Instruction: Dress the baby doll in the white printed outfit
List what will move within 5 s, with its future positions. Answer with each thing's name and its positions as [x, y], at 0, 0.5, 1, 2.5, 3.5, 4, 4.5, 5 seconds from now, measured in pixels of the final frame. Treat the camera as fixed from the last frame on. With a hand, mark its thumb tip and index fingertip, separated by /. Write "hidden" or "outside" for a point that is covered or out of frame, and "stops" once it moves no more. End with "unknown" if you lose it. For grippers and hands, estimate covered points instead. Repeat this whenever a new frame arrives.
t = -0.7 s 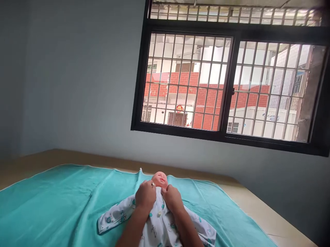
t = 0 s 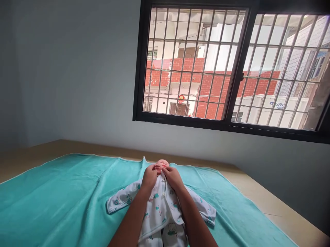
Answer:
left hand: [155, 172]/[161, 167] [124, 198]/[124, 189] [110, 196]/[115, 190] [153, 229]/[161, 216] [150, 228]/[160, 215] [150, 228]/[160, 216] [144, 228]/[161, 215] [144, 229]/[161, 215]
right hand: [163, 167]/[162, 174] [195, 209]/[193, 196] stops

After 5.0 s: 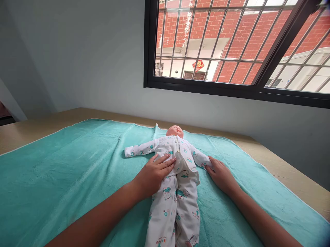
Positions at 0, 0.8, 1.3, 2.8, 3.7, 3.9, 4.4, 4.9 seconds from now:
left hand: [162, 172]/[177, 165] [162, 172]/[176, 166] [163, 172]/[177, 166] [174, 135]/[176, 138] [174, 134]/[173, 132] [175, 135]/[172, 132] [175, 133]/[173, 131] [174, 137]/[173, 132]
right hand: [206, 165]/[206, 157] [206, 165]/[206, 157] [206, 165]/[206, 158] [179, 137]/[178, 139] [175, 133]/[176, 138] [176, 134]/[176, 138] [172, 136]/[174, 138] [172, 137]/[173, 138]

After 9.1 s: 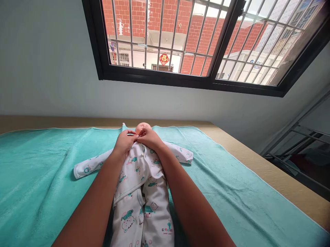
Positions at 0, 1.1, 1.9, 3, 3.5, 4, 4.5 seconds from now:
left hand: [141, 137]/[137, 133] [142, 139]/[139, 134] [140, 138]/[138, 132] outside/[228, 232] [134, 150]/[134, 148] [146, 146]/[144, 148] [146, 147]/[144, 149]
right hand: [137, 139]/[139, 138] [143, 136]/[143, 134] [141, 135]/[143, 135] [137, 143]/[135, 140] [131, 170]/[133, 151] [145, 154]/[143, 153] [148, 153]/[146, 152]

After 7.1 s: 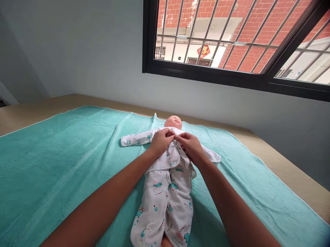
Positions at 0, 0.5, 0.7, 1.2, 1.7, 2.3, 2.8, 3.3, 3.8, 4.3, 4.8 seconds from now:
right hand: [175, 136]/[178, 140] [176, 137]/[176, 138] [176, 137]/[175, 138] [177, 136]/[176, 136] [176, 139]/[176, 137] [176, 139]/[174, 140] [177, 139]/[174, 137] [177, 141]/[173, 137] [176, 142]/[172, 135] [174, 144]/[171, 138] [174, 144]/[170, 137]

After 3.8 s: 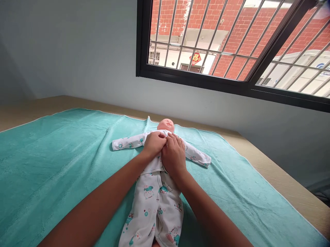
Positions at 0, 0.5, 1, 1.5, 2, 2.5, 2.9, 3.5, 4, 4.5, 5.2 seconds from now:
left hand: [166, 141]/[168, 141] [167, 141]/[169, 141] [165, 141]/[167, 141] [165, 141]/[168, 140] [165, 141]/[168, 141] [166, 140]/[167, 139] [167, 139]/[169, 137] [165, 141]/[167, 140] [166, 138]/[166, 138] [165, 154]/[167, 146] [166, 153]/[166, 154]
right hand: [168, 144]/[164, 138] [166, 147]/[163, 141] [166, 146]/[162, 140] [170, 144]/[166, 139] [170, 143]/[167, 141] [171, 143]/[167, 140] [171, 143]/[166, 140] [169, 140]/[167, 141] [159, 155]/[164, 139] [166, 162]/[168, 147] [171, 153]/[171, 158]

